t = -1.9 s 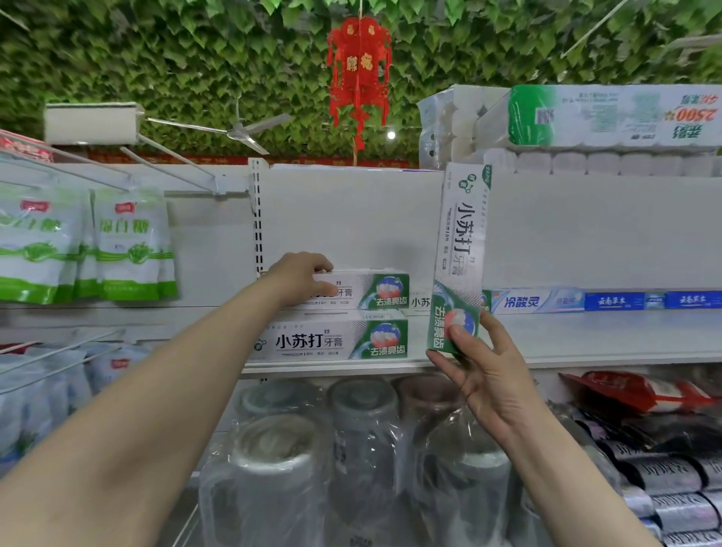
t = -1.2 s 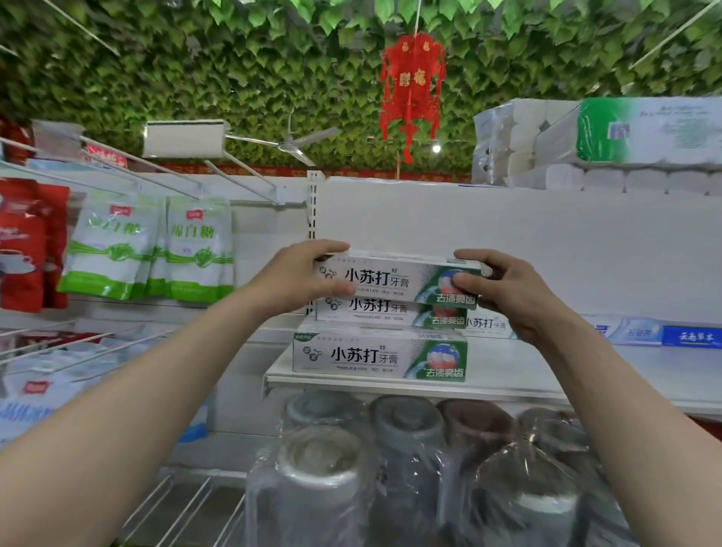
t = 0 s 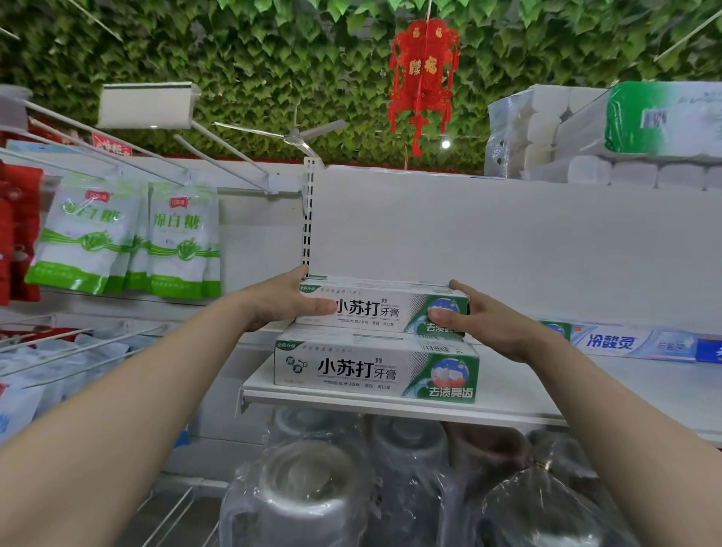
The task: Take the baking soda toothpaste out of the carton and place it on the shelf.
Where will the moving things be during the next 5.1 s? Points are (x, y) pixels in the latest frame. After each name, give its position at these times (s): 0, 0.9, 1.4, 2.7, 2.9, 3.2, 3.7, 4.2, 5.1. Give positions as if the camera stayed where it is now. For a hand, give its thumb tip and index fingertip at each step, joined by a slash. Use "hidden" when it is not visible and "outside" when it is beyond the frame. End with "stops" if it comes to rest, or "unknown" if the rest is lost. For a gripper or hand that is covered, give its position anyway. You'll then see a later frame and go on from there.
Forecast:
left hand: (340, 310)/(326, 279) (331, 297)/(316, 265) (307, 298)/(257, 250) outside outside outside outside outside outside
right hand: (431, 316)/(439, 285) (410, 306)/(426, 300) (428, 300)/(462, 257) outside outside outside outside outside outside

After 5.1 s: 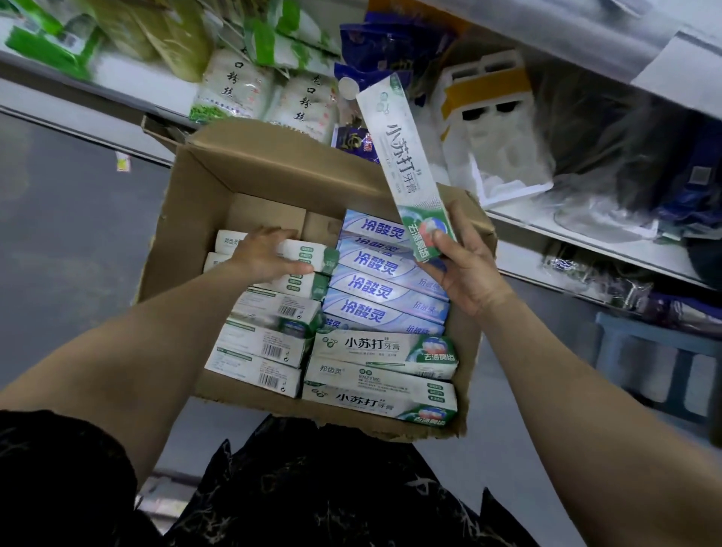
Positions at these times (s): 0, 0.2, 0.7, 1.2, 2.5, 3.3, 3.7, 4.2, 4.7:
white and green baking soda toothpaste box: (276, 250) (279, 249) (283, 257) (280, 234) hidden hidden hidden hidden hidden
left hand: (318, 269)/(297, 234) (319, 268)/(301, 245) (294, 281)/(300, 246) (326, 228)/(300, 227) unknown

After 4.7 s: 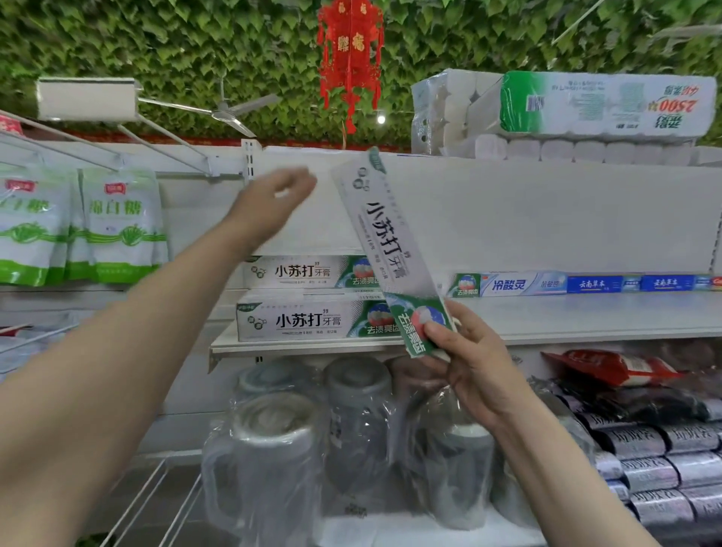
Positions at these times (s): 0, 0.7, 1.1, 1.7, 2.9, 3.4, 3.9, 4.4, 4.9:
white and green baking soda toothpaste box: (393, 254) (315, 276) (319, 277) (308, 280) stops
left hand: (315, 174)/(307, 167) (300, 285)/(301, 248) (307, 277)/(302, 244) (323, 330)/(305, 265) outside outside outside outside outside
right hand: (424, 330)/(423, 303) (355, 271)/(363, 247) (369, 268)/(383, 247) (395, 336)/(405, 278) outside outside outside outside outside

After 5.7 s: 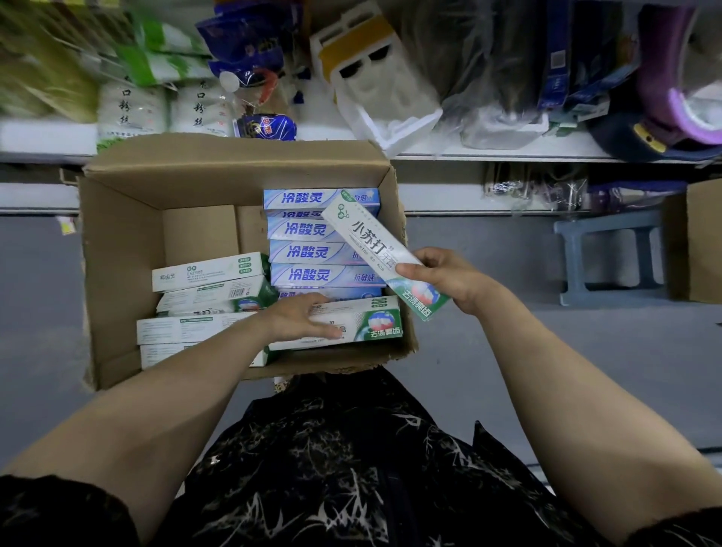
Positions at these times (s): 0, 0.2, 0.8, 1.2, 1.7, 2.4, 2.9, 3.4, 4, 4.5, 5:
white and green baking soda toothpaste box: (386, 254) (386, 254) (412, 252) (601, 25) hidden hidden hidden hidden hidden hidden hidden
white and green baking soda toothpaste box: (336, 324) (336, 325) (288, 290) (203, 155) hidden hidden hidden hidden hidden hidden hidden
left hand: (343, 333)/(331, 303) (323, 346)/(324, 303) (287, 310)/(273, 268) (210, 204)/(164, 139) unknown
right hand: (397, 270)/(401, 266) (395, 269)/(400, 266) (419, 280)/(414, 271) (554, 157)/(501, 99) unknown

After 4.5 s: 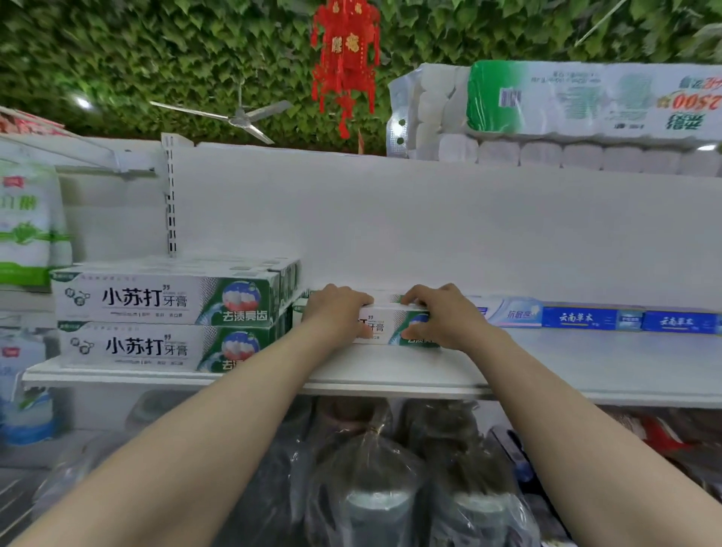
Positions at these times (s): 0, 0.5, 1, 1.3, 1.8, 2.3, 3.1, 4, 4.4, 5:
left hand: (373, 328)/(372, 297) (370, 339)/(360, 285) (238, 520)/(240, 421) outside outside outside outside outside outside outside
right hand: (401, 333)/(404, 300) (405, 332)/(411, 285) (327, 538)/(342, 427) outside outside unknown

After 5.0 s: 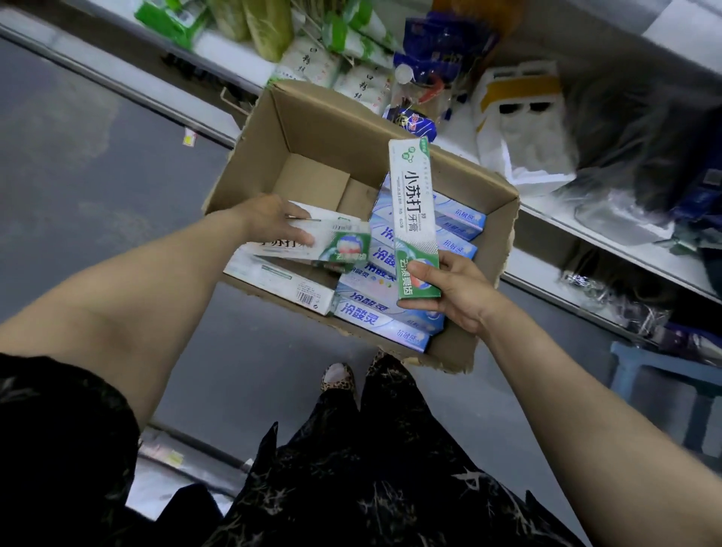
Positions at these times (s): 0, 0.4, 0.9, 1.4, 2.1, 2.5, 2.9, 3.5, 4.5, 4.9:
white and green baking soda toothpaste box: (414, 219) (558, 226) hidden hidden hidden hidden hidden hidden hidden hidden
white and green baking soda toothpaste box: (307, 239) (370, 241) hidden hidden hidden hidden hidden hidden hidden hidden
left hand: (318, 244)/(309, 221) (372, 234)/(354, 209) outside unknown
right hand: (408, 268)/(407, 262) (492, 269)/(489, 250) unknown

